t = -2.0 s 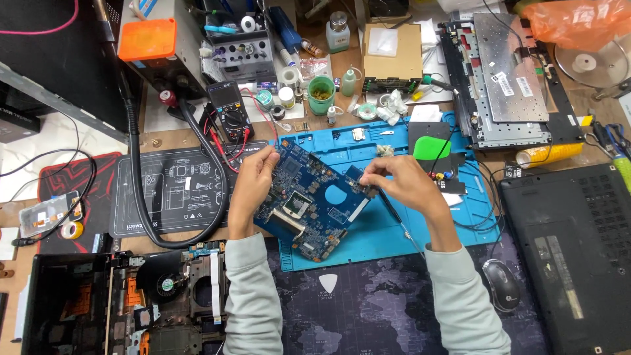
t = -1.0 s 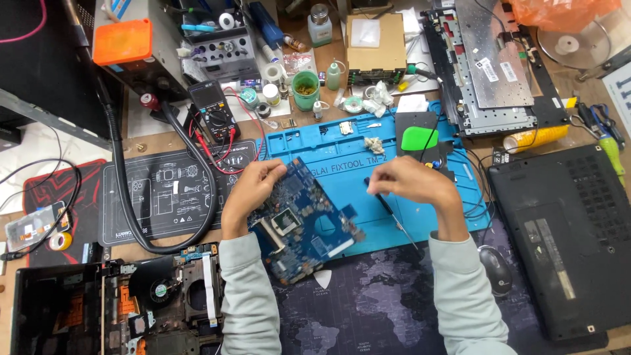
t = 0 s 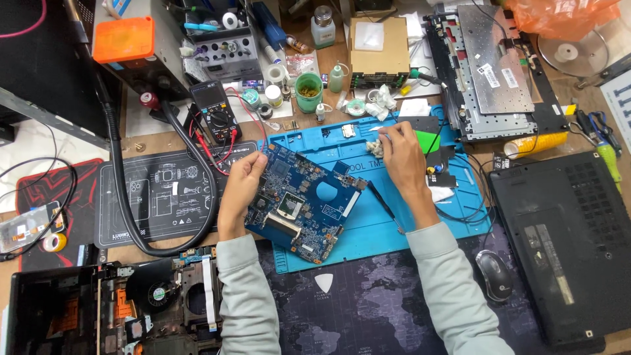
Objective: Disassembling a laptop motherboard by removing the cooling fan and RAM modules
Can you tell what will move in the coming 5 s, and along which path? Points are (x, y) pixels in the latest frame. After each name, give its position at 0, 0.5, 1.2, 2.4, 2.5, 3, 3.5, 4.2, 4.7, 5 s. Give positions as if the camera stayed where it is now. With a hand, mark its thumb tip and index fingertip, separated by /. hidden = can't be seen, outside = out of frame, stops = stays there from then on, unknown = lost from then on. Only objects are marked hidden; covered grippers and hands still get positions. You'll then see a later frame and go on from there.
blue laptop motherboard: (305, 203) (304, 203) (303, 201) (301, 201) (301, 202) (304, 203) (322, 202) stops
long dark-handled screwdriver: (388, 210) (388, 210) (388, 210) (388, 210) (388, 210) (397, 215) (404, 200) (402, 208) stops
green square CPU chip: (290, 205) (290, 205) (288, 204) (289, 203) (288, 204) (297, 205) (317, 205) stops
left hand: (263, 156)/(267, 171) (259, 156)/(265, 170) (259, 156)/(265, 170) (256, 157)/(263, 169) (254, 159)/(262, 170) (262, 171)/(271, 178) (270, 183)/(280, 191) (272, 182)/(277, 183) (281, 182)/(272, 182) (278, 183)/(269, 181)
right hand: (382, 136)/(379, 134) (377, 133)/(373, 128) (374, 124)/(370, 117) (376, 132)/(370, 128) (375, 144)/(371, 141) (377, 196)/(390, 197) (391, 180)/(392, 166) (384, 176)/(378, 162) (385, 184)/(379, 160) (385, 185)/(382, 162)

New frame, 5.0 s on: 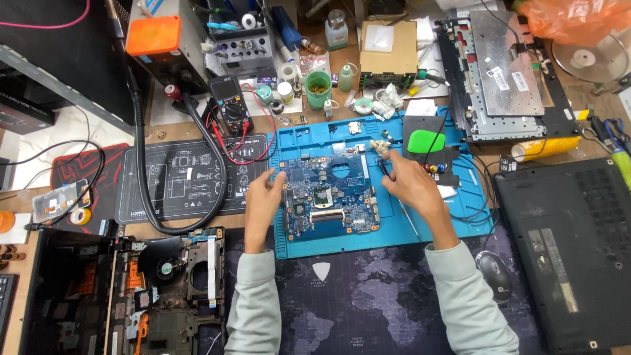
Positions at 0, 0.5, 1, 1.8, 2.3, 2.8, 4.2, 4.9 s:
long dark-handled screwdriver: (399, 200) (397, 196) (309, 132) (186, 24) (245, 41) (248, 41) (238, 46) (256, 49)
left hand: (283, 173)/(276, 172) (254, 165)/(260, 162) (242, 131)/(248, 131) stops
right hand: (387, 181)/(386, 159) (377, 170)/(377, 154) (307, 142)/(306, 129) (198, 33)/(194, 31) (221, 53)/(225, 53) (218, 58)/(224, 52) (242, 47)/(244, 45) (229, 54)/(228, 37)

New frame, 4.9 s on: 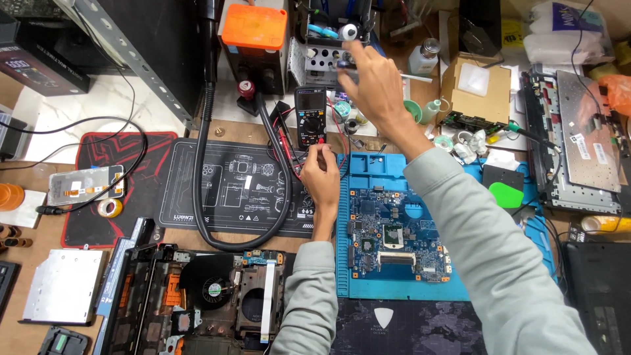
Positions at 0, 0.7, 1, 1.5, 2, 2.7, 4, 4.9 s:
long dark-handled screwdriver: (380, 72) (341, 56) (335, 72) (321, 69) hidden hidden hidden hidden
small precision screwdriver: hidden hidden hidden hidden hidden (395, 97) (431, 245) (421, 240)
left hand: (325, 148)/(332, 150) (325, 149)/(333, 150) (325, 148)/(332, 150) (324, 148)/(330, 152) (324, 148)/(331, 150) (327, 152)/(333, 151) (423, 251)/(433, 248) (420, 251)/(429, 251)
right hand: (340, 67)/(345, 50) (328, 62)/(325, 50) (322, 71)/(317, 62) (317, 72)/(322, 66) (336, 68)/(338, 67) (387, 103)/(393, 99) (440, 248)/(442, 249) (428, 250)/(429, 250)

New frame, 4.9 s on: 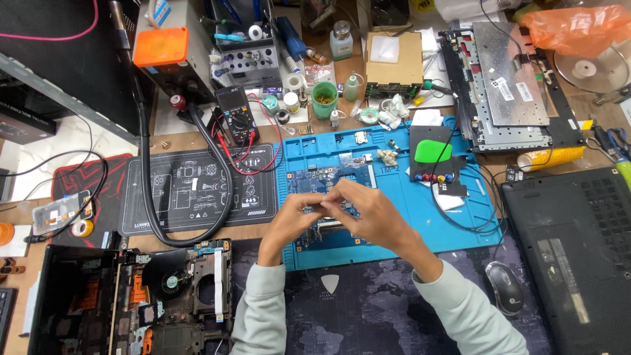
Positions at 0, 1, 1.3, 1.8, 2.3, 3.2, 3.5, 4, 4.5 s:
right hand: (327, 207)/(326, 206) (322, 201)/(324, 196) (324, 200)/(324, 198) (328, 198)/(327, 200) (327, 201)/(324, 203) (330, 200)/(328, 205) (330, 200)/(326, 200) (337, 198)/(330, 195) (342, 193)/(338, 185)

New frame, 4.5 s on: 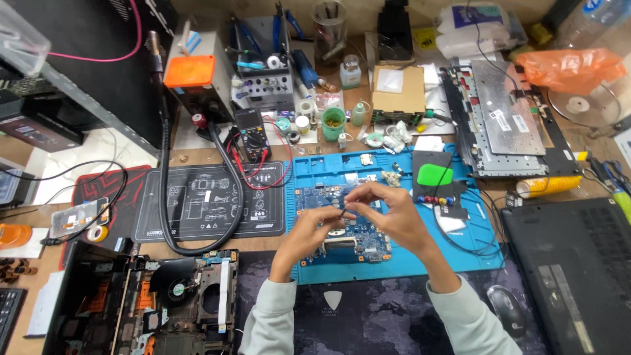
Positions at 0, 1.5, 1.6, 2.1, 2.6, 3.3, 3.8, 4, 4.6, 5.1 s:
small precision screwdriver: (344, 210) (254, 81) (255, 80) hidden hidden hidden hidden hidden hidden hidden
left hand: (344, 224)/(354, 221) (264, 143)/(269, 132) (265, 143)/(270, 131) (267, 144)/(273, 132) (282, 145)/(283, 132) (314, 210)/(317, 207) (322, 227)/(324, 219) (324, 227)/(326, 218) (330, 231)/(328, 219) (330, 231)/(328, 219)
right hand: (348, 207)/(344, 200) (254, 78)/(257, 81) (255, 74)/(257, 73) (257, 89)/(258, 91) (314, 180)/(311, 171) (350, 226)/(338, 213) (348, 229)/(341, 214) (347, 229)/(341, 213) (347, 229)/(341, 215) (347, 229)/(340, 219)

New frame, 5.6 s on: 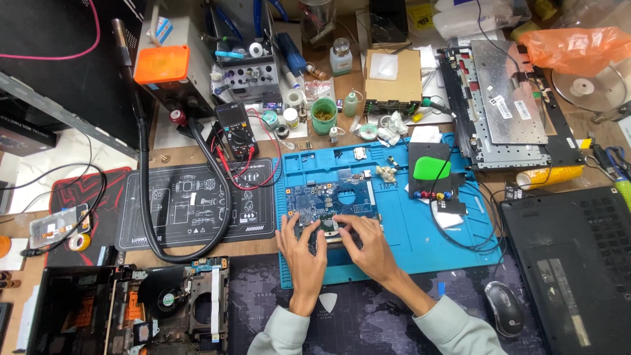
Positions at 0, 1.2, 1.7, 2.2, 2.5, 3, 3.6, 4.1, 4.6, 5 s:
green square CPU chip: (328, 225) (329, 223) (329, 223) (336, 215) (355, 153) (382, 65) stops
left hand: (322, 233)/(322, 223) (321, 234)/(323, 222) (320, 234)/(324, 221) (307, 224)/(311, 216) (291, 183)/(296, 179) (289, 174)/(296, 170) (290, 175)/(295, 170) (291, 176)/(295, 171) (293, 171)/(296, 170) (294, 169)/(296, 169)
right hand: (339, 232)/(332, 220) (331, 235)/(331, 211) (330, 233)/(330, 214) (335, 226)/(337, 206) (353, 164)/(355, 147) (378, 73)/(389, 59) (387, 72)/(394, 62) (375, 86)/(383, 80) (362, 145)/(361, 143) (365, 142)/(361, 142)

